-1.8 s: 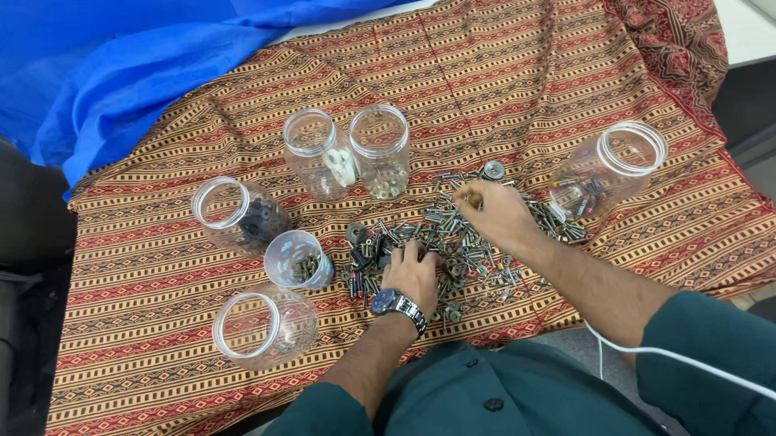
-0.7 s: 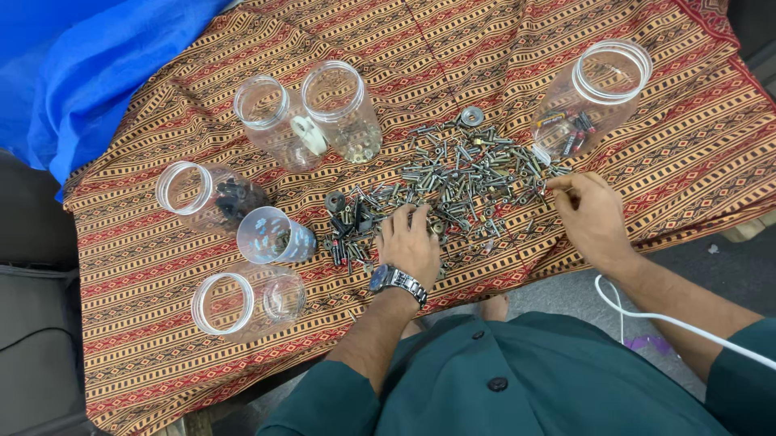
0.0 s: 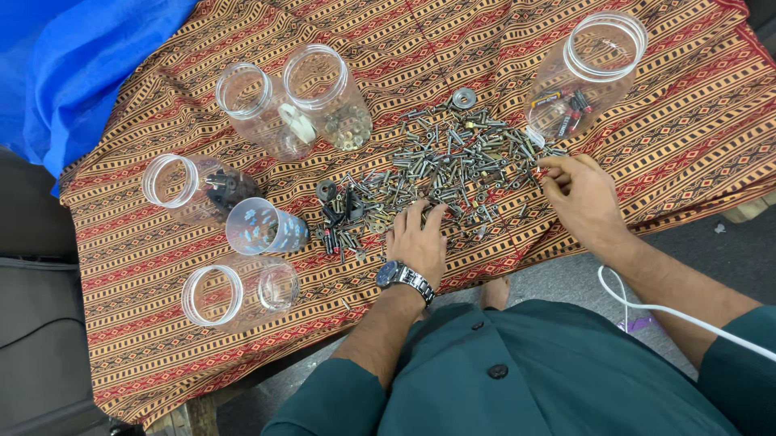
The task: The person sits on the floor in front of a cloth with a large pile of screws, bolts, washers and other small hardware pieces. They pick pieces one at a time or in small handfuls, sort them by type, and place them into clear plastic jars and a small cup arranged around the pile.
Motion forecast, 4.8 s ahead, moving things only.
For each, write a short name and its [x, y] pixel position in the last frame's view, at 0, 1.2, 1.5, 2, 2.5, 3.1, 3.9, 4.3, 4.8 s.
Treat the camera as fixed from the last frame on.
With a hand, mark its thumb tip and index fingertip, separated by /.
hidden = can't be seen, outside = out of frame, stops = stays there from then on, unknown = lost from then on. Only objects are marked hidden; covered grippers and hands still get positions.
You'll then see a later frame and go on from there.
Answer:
small metal nuts: hidden hidden hidden hidden hidden [469, 195] [468, 198] [467, 193] [434, 173]
left hand: [442, 241]/[443, 207] [419, 257]/[413, 228] [418, 255]/[410, 228] [421, 254]/[414, 228] [419, 251]/[412, 228] [427, 222]/[429, 212] [427, 217]/[425, 211] [427, 217]/[423, 210] [388, 178]/[388, 171]
right hand: [542, 182]/[539, 164] [489, 195]/[485, 185] [464, 202]/[459, 188] [457, 217]/[452, 199] [460, 213]/[462, 202] [471, 201]/[471, 195] [471, 202]/[470, 197] [472, 197]/[472, 195] [433, 182]/[434, 182]

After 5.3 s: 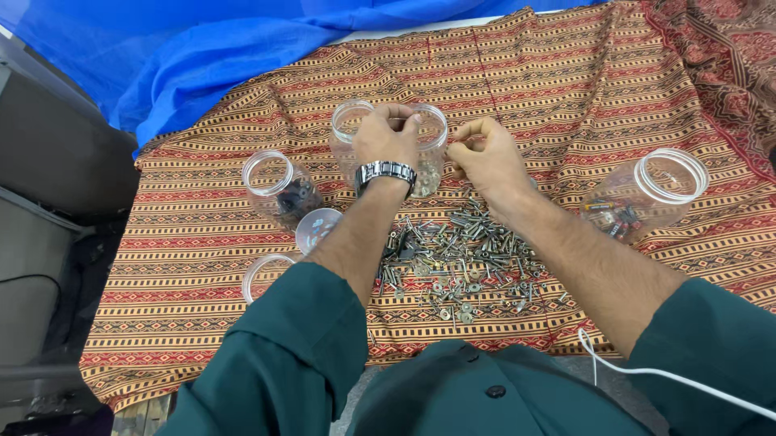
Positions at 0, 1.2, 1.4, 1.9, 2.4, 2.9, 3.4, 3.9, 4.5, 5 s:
left hand: [415, 117]/[407, 117] [457, 278]/[463, 269] [461, 278]/[463, 270] [467, 268]/[470, 261] [459, 268]/[459, 260] [455, 286]/[450, 270] stops
right hand: [450, 148]/[455, 142] [453, 125]/[441, 117] [467, 138]/[453, 130] [503, 279]/[502, 260] [514, 265]/[517, 259] [503, 279]/[507, 252] [512, 268]/[503, 262] [505, 273]/[500, 265] [494, 265]/[497, 258] [492, 267]/[498, 263]

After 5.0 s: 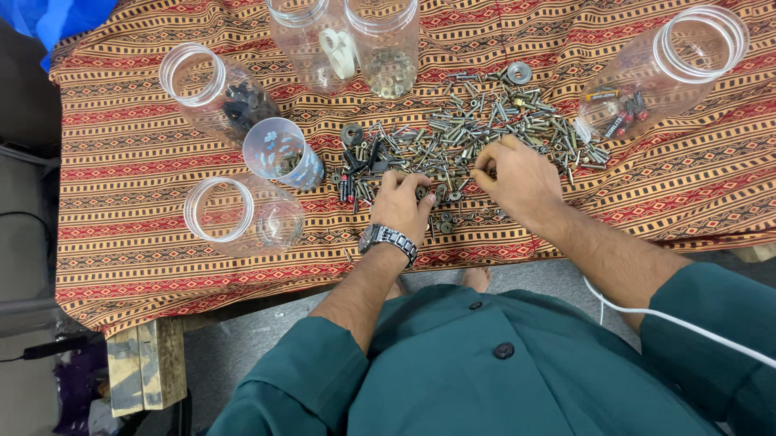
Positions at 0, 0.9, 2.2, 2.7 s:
small silver nut: [474, 171] outside hidden hidden
left hand: [431, 198]/[427, 183] [393, 195]/[403, 182] [404, 207]/[408, 180] [394, 203]/[401, 179]
right hand: [475, 174]/[483, 169] [404, 23]/outside [428, 186]/[415, 163] [420, 171]/[412, 162]

